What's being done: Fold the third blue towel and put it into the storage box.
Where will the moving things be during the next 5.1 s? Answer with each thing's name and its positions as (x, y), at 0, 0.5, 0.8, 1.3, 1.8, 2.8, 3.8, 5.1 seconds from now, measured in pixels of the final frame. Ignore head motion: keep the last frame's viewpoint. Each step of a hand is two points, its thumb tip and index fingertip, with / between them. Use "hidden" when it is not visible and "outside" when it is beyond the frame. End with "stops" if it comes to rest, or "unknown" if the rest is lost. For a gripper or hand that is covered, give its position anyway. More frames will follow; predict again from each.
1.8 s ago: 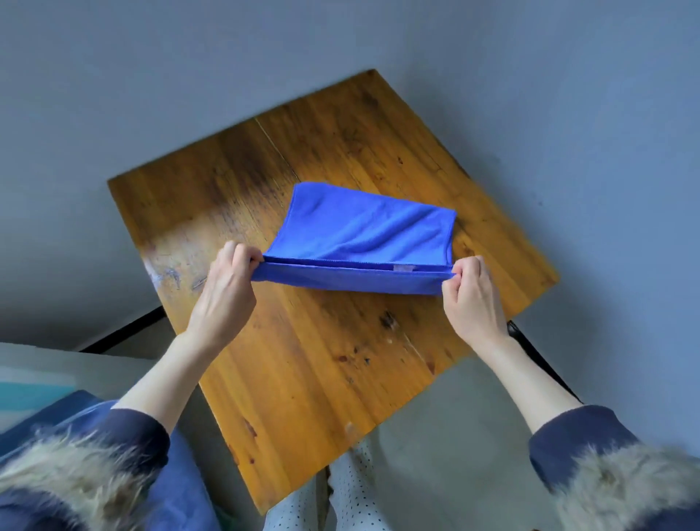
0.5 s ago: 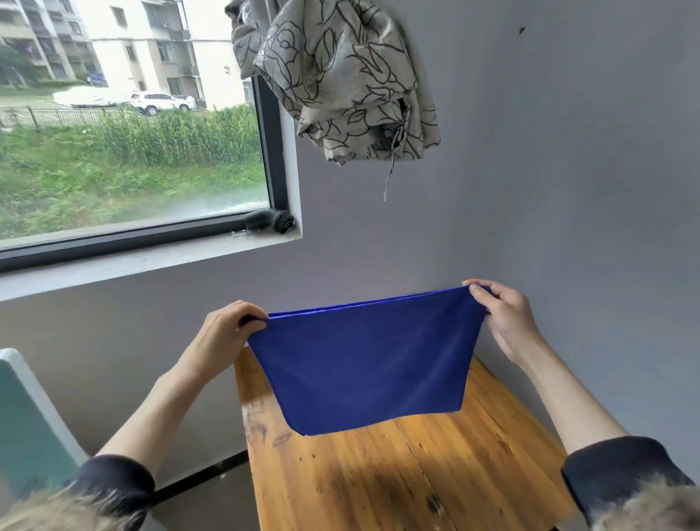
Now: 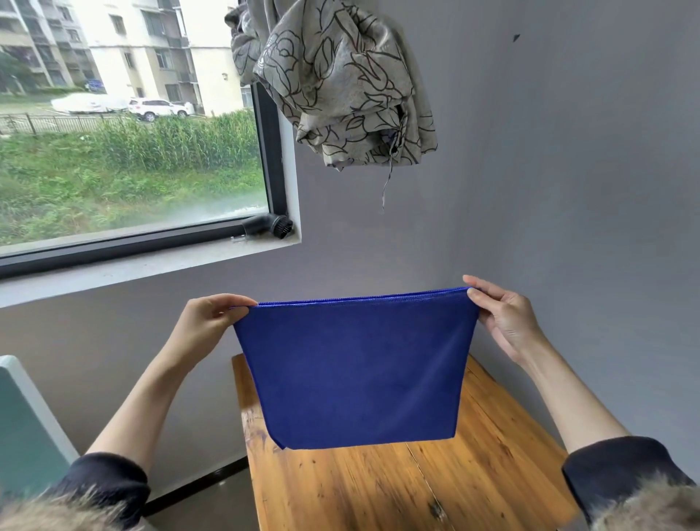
blue towel: (359, 370) (356, 367) (356, 368) (349, 342) (357, 396) (367, 489) (364, 491) (369, 489)
left hand: (242, 310)/(256, 306) (237, 307)/(254, 305) (241, 322)/(253, 321) (260, 299)/(270, 292) (272, 421)/(281, 418) outside (298, 401)/(298, 408) outside
right hand: (468, 292)/(461, 278) (464, 294)/(458, 291) (456, 301)/(450, 301) (434, 289)/(432, 288) (450, 393)/(445, 392) outside (363, 456)/(372, 434) outside

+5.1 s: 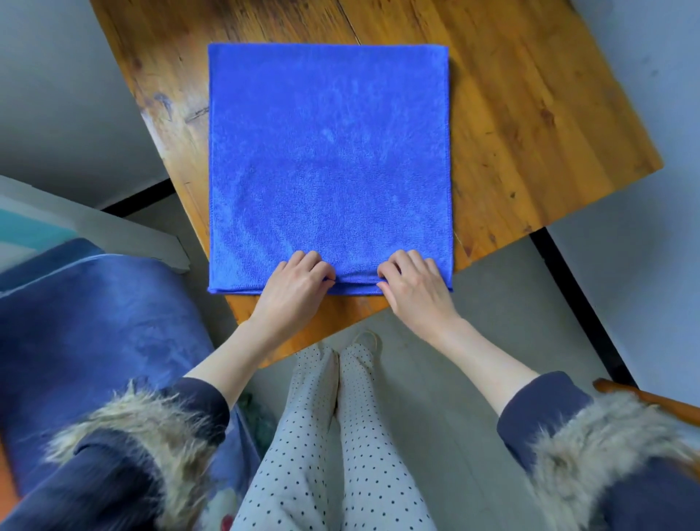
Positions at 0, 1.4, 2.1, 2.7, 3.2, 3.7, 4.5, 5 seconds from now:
blue towel: (330, 166) (328, 167) (322, 138) (337, 194) (340, 184) stops
left hand: (331, 275)/(330, 273) (274, 289)/(286, 275) (196, 244)/(192, 232) (177, 195)/(187, 206) (215, 137)/(216, 137) (216, 123)/(219, 126) (330, 193)/(327, 165) (280, 184)/(269, 150)
right hand: (383, 284)/(390, 278) (446, 286)/(436, 282) (473, 195)/(487, 197) (514, 166)/(506, 172) (465, 114)/(459, 117) (453, 113)/(448, 124) (352, 178)/(355, 147) (402, 168)/(416, 134)

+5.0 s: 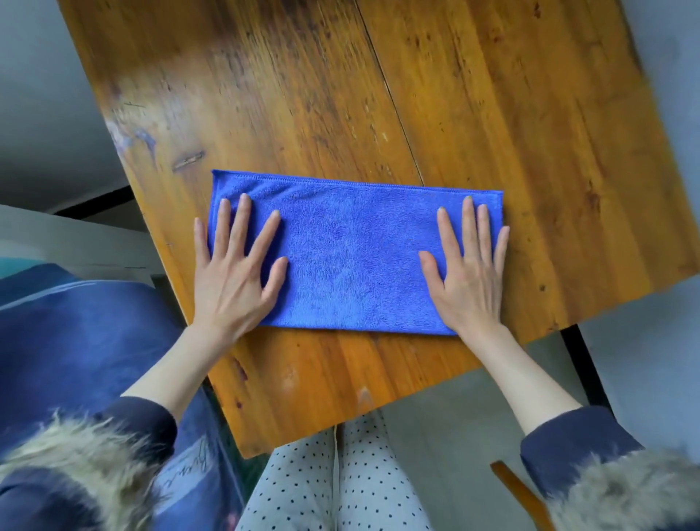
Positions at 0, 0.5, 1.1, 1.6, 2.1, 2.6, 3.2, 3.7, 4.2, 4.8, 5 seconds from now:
blue towel: (353, 256) (353, 256) (353, 256) (303, 226) (273, 207) (332, 204) (339, 208) (348, 208) (352, 210) (356, 215) (356, 215)
left hand: (281, 256)/(271, 211) (280, 241)/(272, 200) (275, 292)/(275, 253) (165, 273)/(179, 287) (128, 236)/(117, 245) (358, 256)/(357, 248) (366, 272)/(378, 266) (379, 283)/(396, 276) (382, 288)/(398, 282) (348, 196)/(339, 146) (355, 198)/(342, 150)
right hand: (424, 249)/(444, 208) (429, 266)/(448, 224) (353, 320)/(352, 281) (298, 292)/(295, 250) (278, 270)/(278, 230) (436, 226)/(416, 231) (389, 185)/(394, 190) (409, 194)/(405, 176) (415, 181)/(415, 167) (379, 191)/(391, 147) (381, 191)/(393, 146)

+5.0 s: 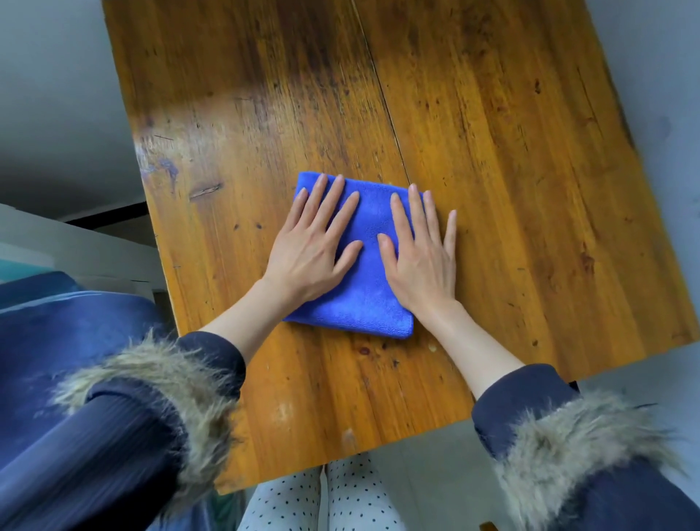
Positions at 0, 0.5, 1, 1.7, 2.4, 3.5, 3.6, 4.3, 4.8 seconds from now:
blue towel: (357, 257) (357, 257) (354, 257) (283, 308) outside outside outside outside outside
left hand: (357, 240)/(349, 194) (334, 282)/(330, 243) (299, 239)/(287, 221) (214, 307)/(207, 292) outside outside outside outside outside
right hand: (383, 235)/(397, 195) (373, 286)/(383, 247) (409, 255)/(417, 263) (342, 296)/(346, 280) outside outside outside outside outside

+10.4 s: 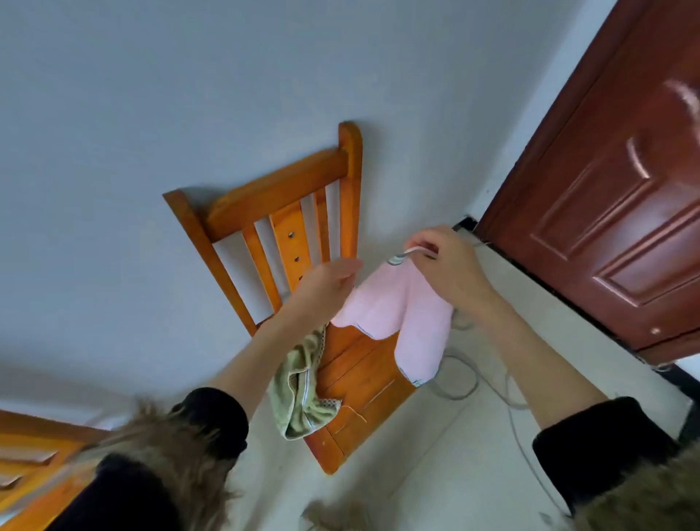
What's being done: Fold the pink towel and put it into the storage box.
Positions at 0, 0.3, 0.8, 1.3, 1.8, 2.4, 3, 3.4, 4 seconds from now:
pink towel with striped edges: (402, 309) (424, 319) (322, 481) hidden hidden hidden hidden hidden hidden
left hand: (350, 273)/(361, 260) (417, 235)/(430, 220) (264, 455)/(231, 471) unknown
right hand: (414, 252)/(402, 248) (441, 194)/(422, 199) (252, 344)/(216, 371) unknown

